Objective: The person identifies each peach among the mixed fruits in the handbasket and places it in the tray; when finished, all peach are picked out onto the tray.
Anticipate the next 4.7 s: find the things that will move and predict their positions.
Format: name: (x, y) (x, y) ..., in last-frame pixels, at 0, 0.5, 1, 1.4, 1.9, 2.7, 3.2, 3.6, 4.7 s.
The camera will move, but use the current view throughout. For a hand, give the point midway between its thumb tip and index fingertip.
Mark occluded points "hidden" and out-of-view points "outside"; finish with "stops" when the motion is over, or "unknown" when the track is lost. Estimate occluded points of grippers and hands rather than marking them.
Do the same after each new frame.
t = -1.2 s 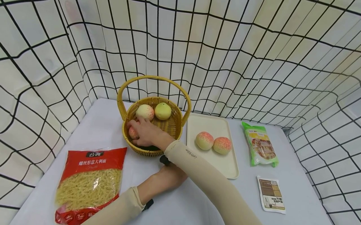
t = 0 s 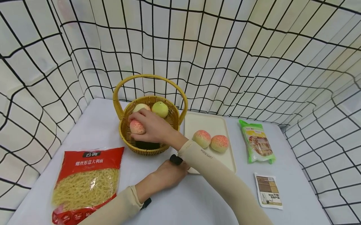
pink speckled peach: (137, 127) (163, 129) (177, 131) (182, 132) (186, 131) (196, 129) (200, 127) (203, 126) (204, 122)
right hand: (125, 127) (149, 129) (163, 131) (168, 132) (172, 131) (182, 129) (187, 127) (190, 124) (191, 119)

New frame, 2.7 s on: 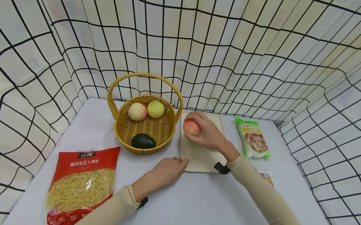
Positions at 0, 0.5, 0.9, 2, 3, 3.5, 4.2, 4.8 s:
pink speckled peach: (191, 128) (196, 126) (198, 124) (199, 120) (195, 119) (196, 121) stops
right hand: (178, 127) (183, 125) (186, 123) (187, 118) (184, 119) stops

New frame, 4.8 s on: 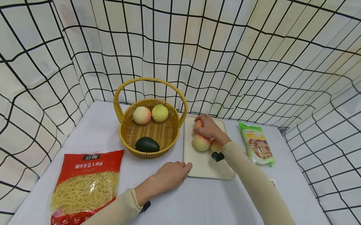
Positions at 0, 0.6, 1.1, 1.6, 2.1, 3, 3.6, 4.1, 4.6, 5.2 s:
right hand: (188, 125) (186, 123) (189, 118) (189, 113) (189, 112) (168, 123) (151, 122) (141, 120) (136, 117) (133, 117)

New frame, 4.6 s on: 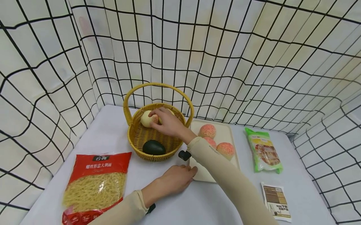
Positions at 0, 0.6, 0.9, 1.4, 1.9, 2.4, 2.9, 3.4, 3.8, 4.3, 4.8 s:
right hand: (144, 120) (141, 120) (139, 119) (138, 118) (136, 119) (137, 121) (138, 121) (138, 125) (138, 124) (137, 123) (140, 125)

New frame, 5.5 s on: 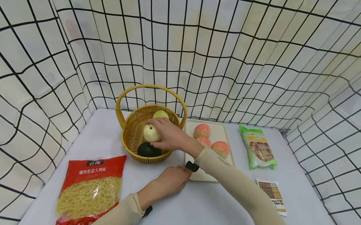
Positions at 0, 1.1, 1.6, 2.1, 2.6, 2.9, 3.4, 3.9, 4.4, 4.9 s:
pale cream peach with a pink blush: (152, 133) (173, 137) (191, 136) (205, 138) (214, 137) (219, 134) (223, 133) stops
right hand: (142, 133) (163, 136) (180, 136) (194, 136) (204, 135) (209, 133) (213, 132) (214, 131) stops

